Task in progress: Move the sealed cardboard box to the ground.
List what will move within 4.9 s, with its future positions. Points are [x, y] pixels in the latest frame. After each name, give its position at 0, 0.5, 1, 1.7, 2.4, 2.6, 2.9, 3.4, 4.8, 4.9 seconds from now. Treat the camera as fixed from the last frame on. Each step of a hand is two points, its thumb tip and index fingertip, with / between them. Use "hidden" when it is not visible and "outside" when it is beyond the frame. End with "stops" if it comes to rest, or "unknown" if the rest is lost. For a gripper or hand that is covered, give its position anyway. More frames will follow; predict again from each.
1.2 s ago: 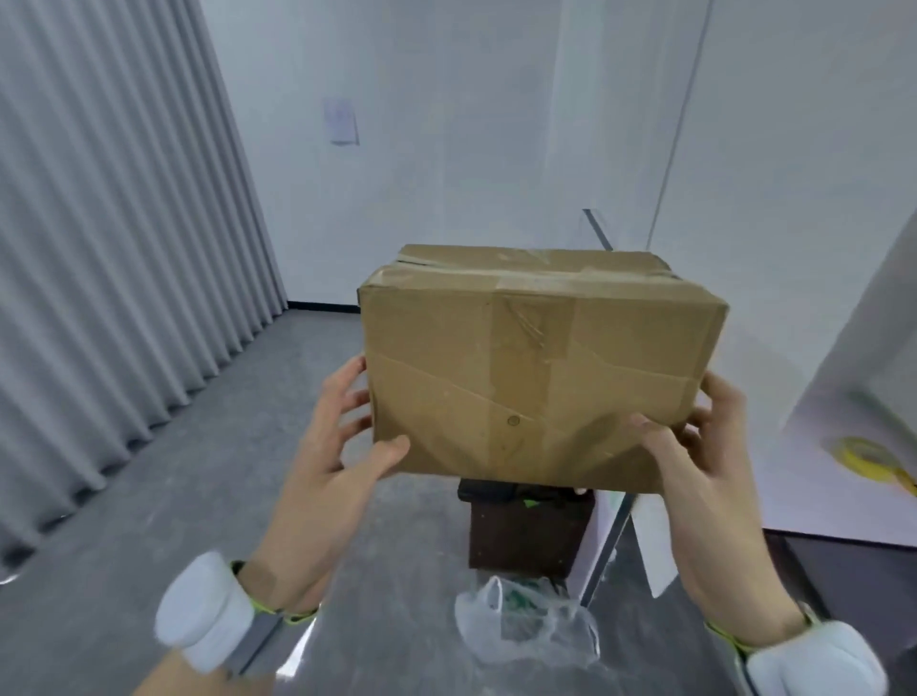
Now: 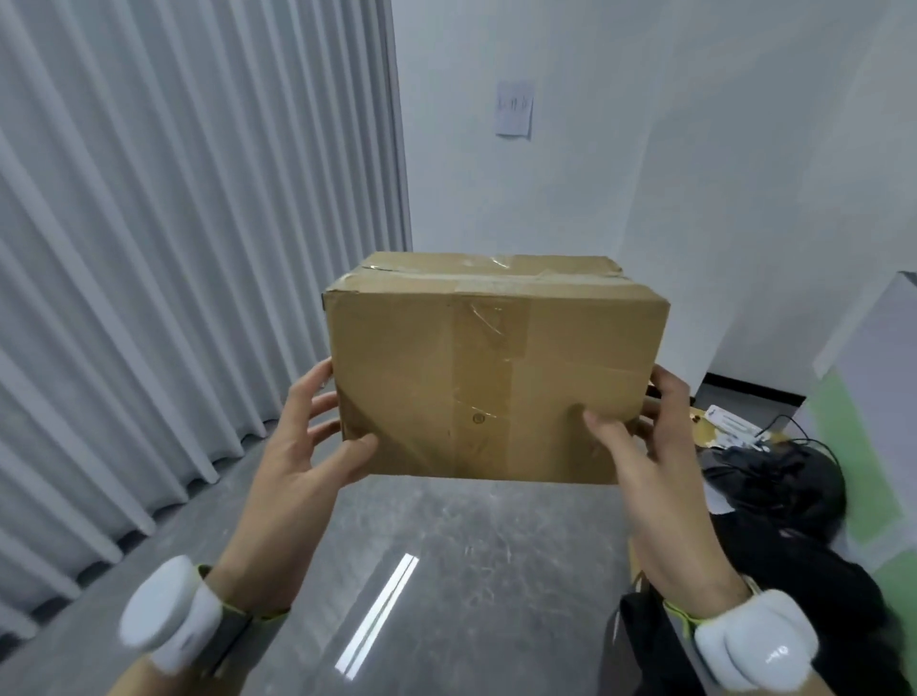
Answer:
sealed brown cardboard box: [493, 367] [411, 229] [442, 188] [450, 152] [427, 128] [431, 130] [447, 129] [460, 124] [473, 140] [475, 149]
left hand: [372, 438]/[332, 357] [339, 264]/[320, 216] [391, 211]/[379, 178] [412, 171]/[403, 148] [398, 145]/[394, 124] [403, 147]/[399, 127] [421, 140]/[417, 124] [434, 134]/[431, 121] [451, 150]/[451, 140] [452, 156]/[452, 148]
right hand: [598, 411]/[637, 357] [460, 252]/[501, 232] [477, 205]/[500, 189] [476, 160]/[493, 151] [444, 137]/[461, 130] [448, 138]/[464, 131] [466, 140]/[478, 130] [478, 135]/[489, 127] [485, 146]/[498, 144] [487, 155]/[499, 153]

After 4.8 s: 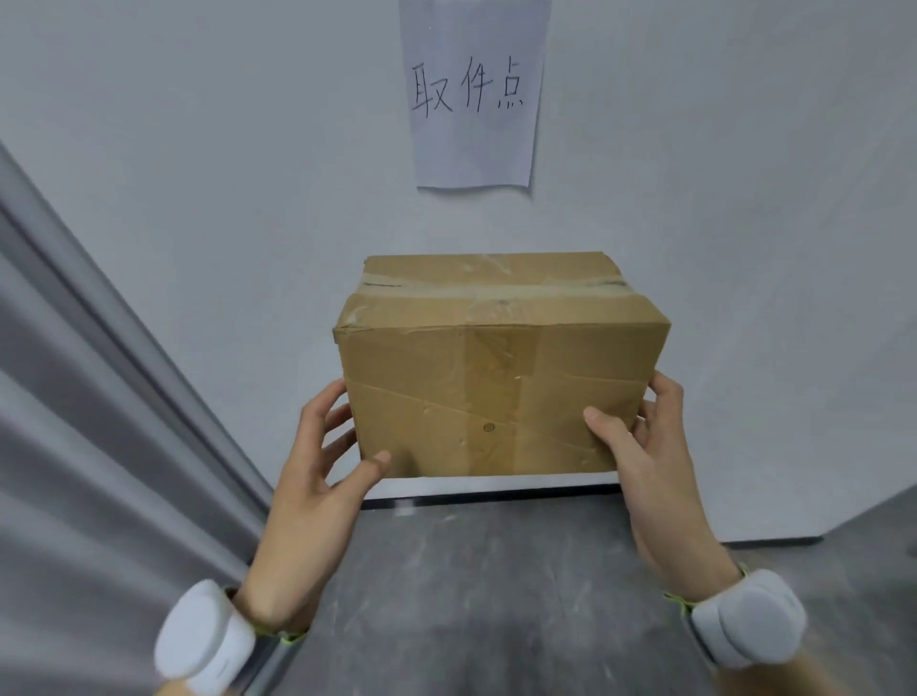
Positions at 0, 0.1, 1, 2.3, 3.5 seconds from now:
sealed brown cardboard box: [497, 366] [496, 384] [486, 506] [473, 583] [472, 589]
left hand: [387, 454]/[353, 378] [397, 465]/[364, 394] [437, 538]/[420, 502] [443, 592]/[435, 594] [448, 605]/[447, 597]
right hand: [593, 405]/[627, 360] [583, 420]/[615, 379] [533, 523]/[547, 516] [510, 587]/[514, 586] [500, 595]/[501, 590]

